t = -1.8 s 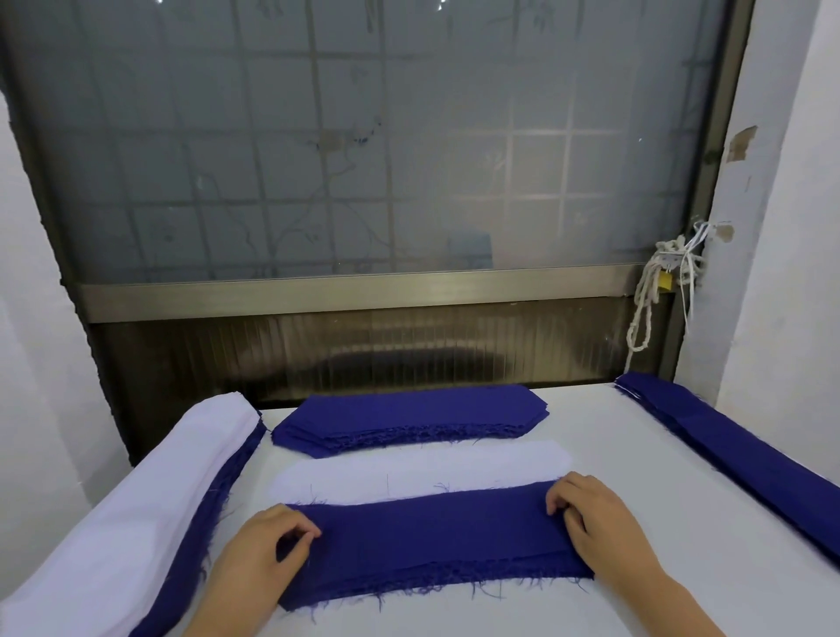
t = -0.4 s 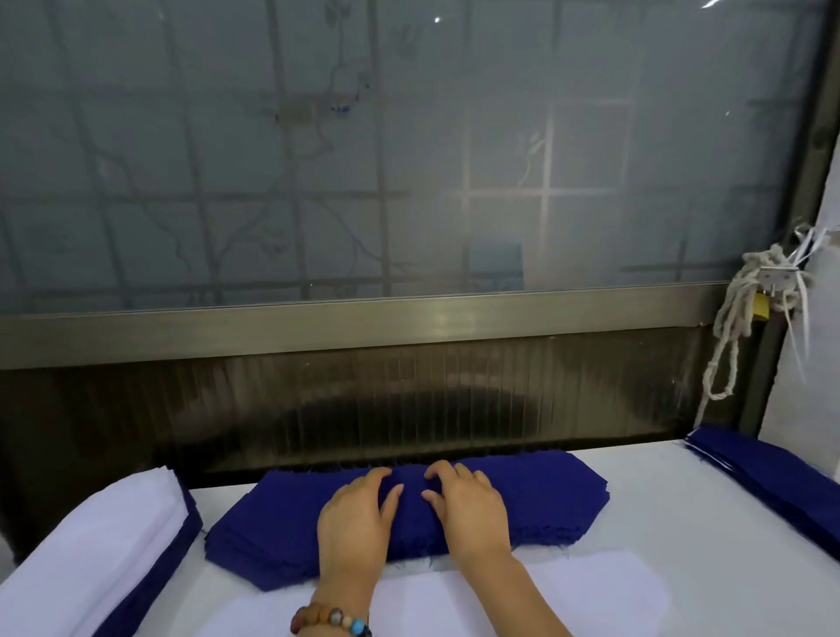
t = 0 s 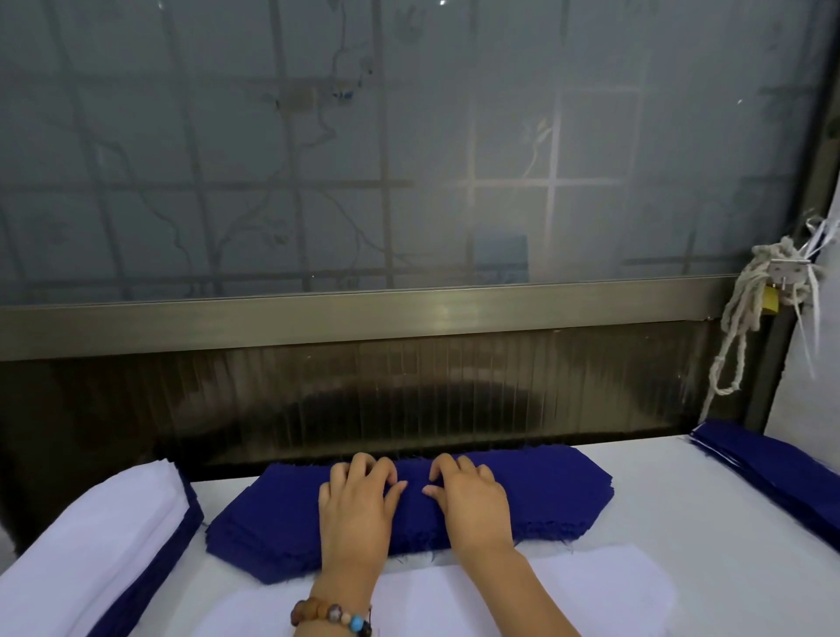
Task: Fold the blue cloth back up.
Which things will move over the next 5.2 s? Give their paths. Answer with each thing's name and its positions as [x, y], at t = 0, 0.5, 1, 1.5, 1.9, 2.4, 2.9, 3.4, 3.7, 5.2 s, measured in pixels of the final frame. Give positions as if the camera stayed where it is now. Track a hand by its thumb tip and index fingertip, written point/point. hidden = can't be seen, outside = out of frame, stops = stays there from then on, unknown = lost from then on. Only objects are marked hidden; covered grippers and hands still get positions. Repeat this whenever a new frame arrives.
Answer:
blue cloth piece: [413, 491] [415, 493] [416, 493] [404, 492] [419, 493] [429, 491] [434, 490] [444, 490] [446, 497] outside
left hand: [403, 476]/[398, 477] [401, 477]/[401, 449] [402, 483]/[409, 474] [359, 483]/[333, 473] [298, 500]/[279, 494] [267, 509]/[292, 484] [273, 485]/[281, 467] [290, 466]/[285, 437] [256, 474]/[248, 443] outside
right hand: [422, 475]/[433, 465] [427, 476]/[431, 472] [430, 475]/[426, 453] [444, 481]/[448, 461] [535, 472]/[554, 463] [580, 467]/[597, 466] [586, 463]/[587, 424] [582, 456]/[583, 424] [628, 475]/[627, 433] outside

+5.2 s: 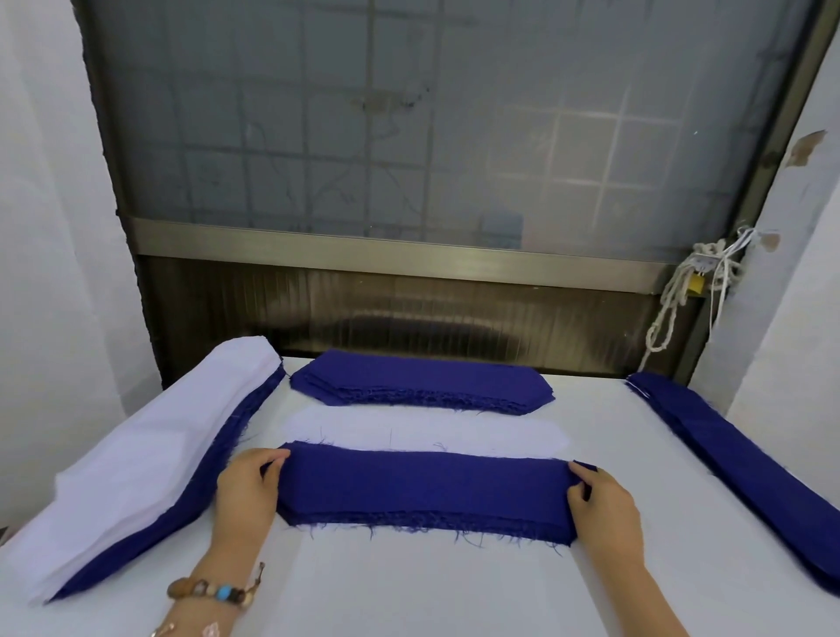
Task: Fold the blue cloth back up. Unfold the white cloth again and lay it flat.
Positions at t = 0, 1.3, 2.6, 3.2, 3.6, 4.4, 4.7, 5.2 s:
blue cloth piece: [428, 483] [429, 484] [428, 517] stops
left hand: [273, 464]/[284, 454] [329, 472]/[335, 441] [419, 413]/[412, 414] [426, 416]/[430, 411] [427, 412]/[427, 414] [431, 422]/[423, 419] [431, 425]/[424, 419] [414, 428]/[390, 416]
right hand: [585, 486]/[573, 461] [546, 485]/[528, 458] [440, 418]/[447, 415] [437, 411]/[440, 410] [427, 422]/[430, 406] [442, 427]/[430, 410] [439, 427]/[423, 413] [455, 433]/[444, 413]

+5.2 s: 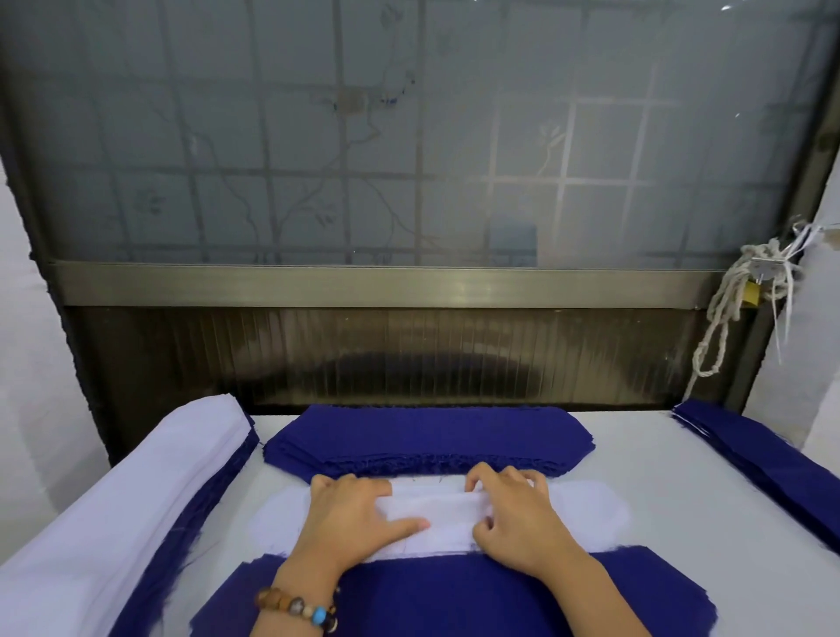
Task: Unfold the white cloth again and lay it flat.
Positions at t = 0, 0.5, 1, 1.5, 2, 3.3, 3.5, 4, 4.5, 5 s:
thin white cloth piece: [444, 517] [449, 516] [450, 502] [458, 553] [455, 597] [451, 606] stops
left hand: [428, 516]/[393, 494] [359, 484]/[332, 488] [312, 451]/[314, 456] [287, 521]/[283, 532] [257, 552]/[254, 555] [244, 578]/[250, 554] [270, 563]/[280, 539] [350, 553]/[345, 572] [419, 489]/[424, 466] [414, 488]/[421, 486]
right hand: [482, 516]/[465, 489] [570, 488]/[577, 479] [610, 456]/[608, 457] [650, 530]/[655, 517] [656, 554]/[660, 528] [662, 564]/[666, 546] [642, 553]/[640, 538] [559, 530]/[564, 546] [450, 503]/[452, 492] [452, 504]/[458, 488]

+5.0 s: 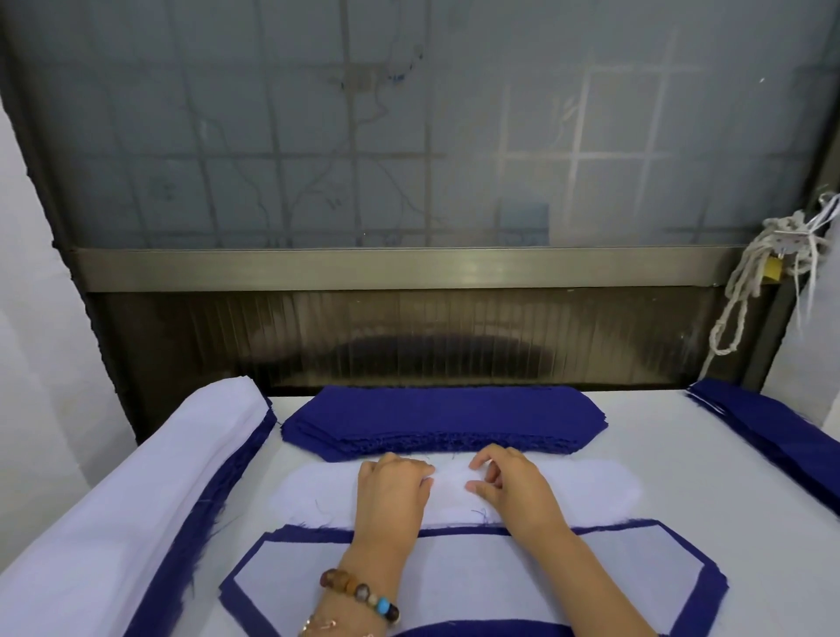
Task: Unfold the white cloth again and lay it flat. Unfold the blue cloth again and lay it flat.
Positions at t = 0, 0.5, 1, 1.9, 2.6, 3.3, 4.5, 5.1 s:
thin white cloth piece: [451, 491] [458, 490] [458, 488] [455, 481] [459, 553] [462, 561] hidden hidden
left hand: [428, 464]/[434, 463] [444, 482]/[449, 465] [420, 478]/[388, 460] [308, 445]/[296, 445] [268, 546]/[256, 555] [271, 549]/[252, 503] [434, 399]/[428, 383] [438, 396]/[430, 403]
right hand: [465, 480]/[470, 464] [468, 473]/[466, 462] [543, 470]/[534, 449] [622, 443]/[629, 442] [662, 513]/[659, 516] [698, 550]/[690, 512] [450, 397]/[457, 389] [453, 398]/[456, 402]

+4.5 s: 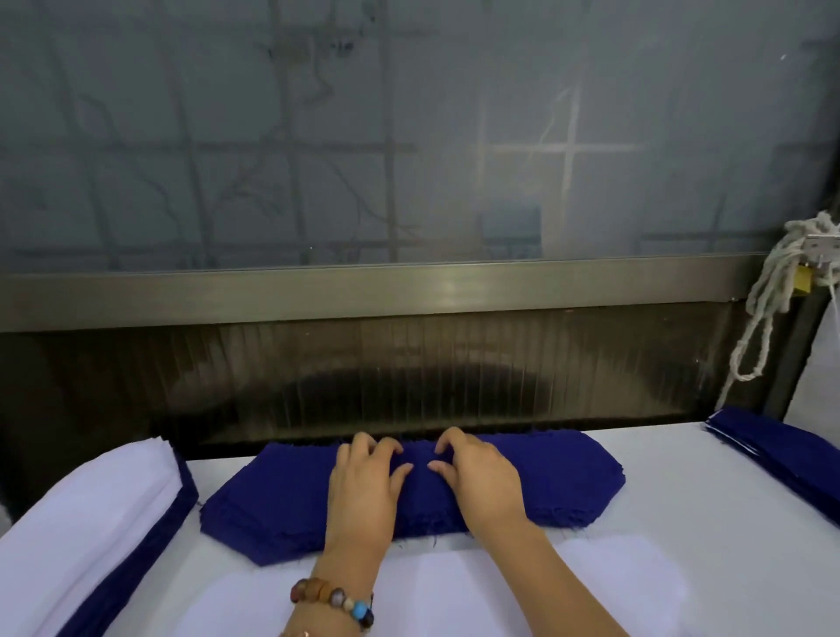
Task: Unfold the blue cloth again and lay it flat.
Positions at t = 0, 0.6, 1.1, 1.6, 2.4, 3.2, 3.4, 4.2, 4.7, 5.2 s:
blue cloth piece: [417, 478] [419, 479] [418, 475] [416, 476] [420, 473] [428, 473] [436, 472] outside outside outside
left hand: [407, 457]/[400, 435] [411, 456]/[402, 466] [405, 459]/[400, 455] [333, 462]/[319, 445] [269, 441]/[259, 451] [284, 466]/[265, 473] [279, 466]/[268, 468] outside outside outside
right hand: [428, 453]/[437, 441] [431, 456]/[435, 460] [431, 457]/[431, 436] [486, 447]/[509, 435] [567, 446]/[583, 441] [575, 441]/[591, 441] [588, 441]/[604, 439] [746, 606]/[733, 617] outside outside

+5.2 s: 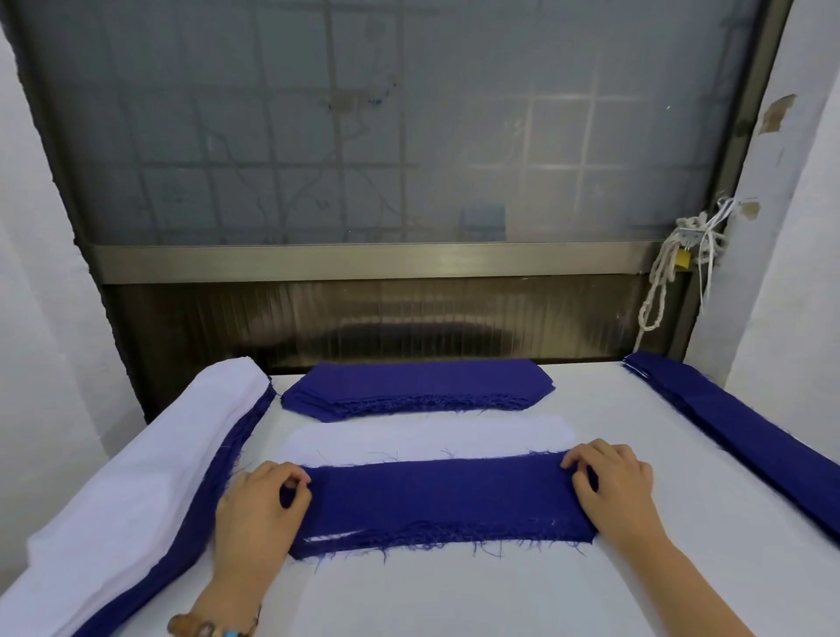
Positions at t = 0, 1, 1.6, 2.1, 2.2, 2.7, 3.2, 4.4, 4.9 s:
blue cloth piece: [417, 381] [417, 381] [417, 381] [417, 380] [417, 379] [416, 376] [417, 379] [427, 393] [434, 484]
left hand: [302, 483]/[310, 483] [404, 380]/[403, 381] [408, 368]/[400, 364] [406, 366]/[403, 370] [407, 368]/[406, 365] [396, 360]/[393, 362] [340, 374]/[332, 372] [303, 379]/[299, 384] [280, 458]/[273, 472]
right hand: [584, 472]/[565, 471] [435, 374]/[432, 377] [421, 367]/[429, 364] [423, 372]/[426, 372] [422, 373]/[425, 371] [428, 368]/[431, 363] [495, 369]/[501, 367] [556, 378]/[559, 376] [589, 442]/[586, 451]

